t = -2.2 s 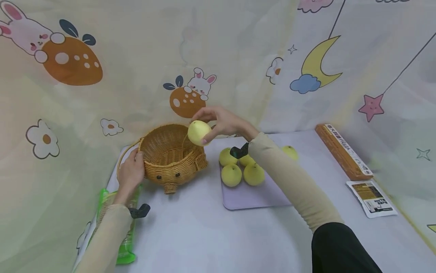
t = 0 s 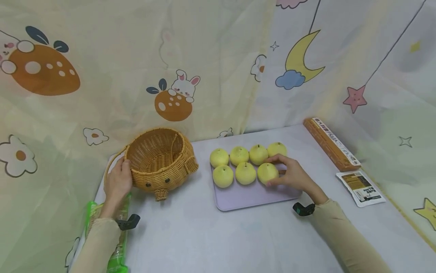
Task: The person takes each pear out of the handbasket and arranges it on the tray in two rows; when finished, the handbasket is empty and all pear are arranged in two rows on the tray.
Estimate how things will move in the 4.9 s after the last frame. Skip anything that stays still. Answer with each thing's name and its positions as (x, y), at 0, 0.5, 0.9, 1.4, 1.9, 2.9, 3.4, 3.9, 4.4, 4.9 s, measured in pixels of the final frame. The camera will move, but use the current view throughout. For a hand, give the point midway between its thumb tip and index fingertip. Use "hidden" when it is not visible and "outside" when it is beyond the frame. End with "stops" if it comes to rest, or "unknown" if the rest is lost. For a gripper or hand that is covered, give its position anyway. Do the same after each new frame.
right hand: (269, 174) (268, 173) (269, 171) (265, 156) (202, 133) (144, 140) (145, 149) (158, 170) (160, 174) (159, 175)

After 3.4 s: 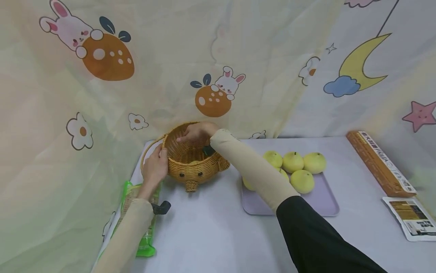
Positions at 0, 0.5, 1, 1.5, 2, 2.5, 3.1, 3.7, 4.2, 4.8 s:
yellow-green pear: hidden hidden hidden hidden (189, 159) (196, 159) (195, 140) (222, 123) (260, 119) (286, 128)
right hand: (181, 141) (190, 163) (192, 167) (191, 168) (188, 162) (192, 161) (193, 142) (217, 121) (259, 116) (285, 126)

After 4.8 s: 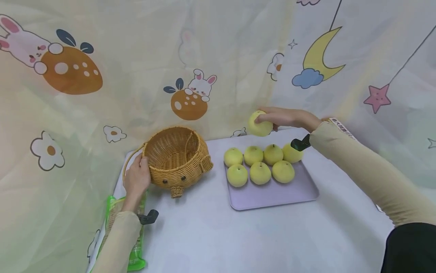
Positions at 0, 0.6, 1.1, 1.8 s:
yellow-green pear: (260, 124) (295, 136) (310, 152) (308, 168)
right hand: (259, 121) (294, 132) (310, 148) (311, 165)

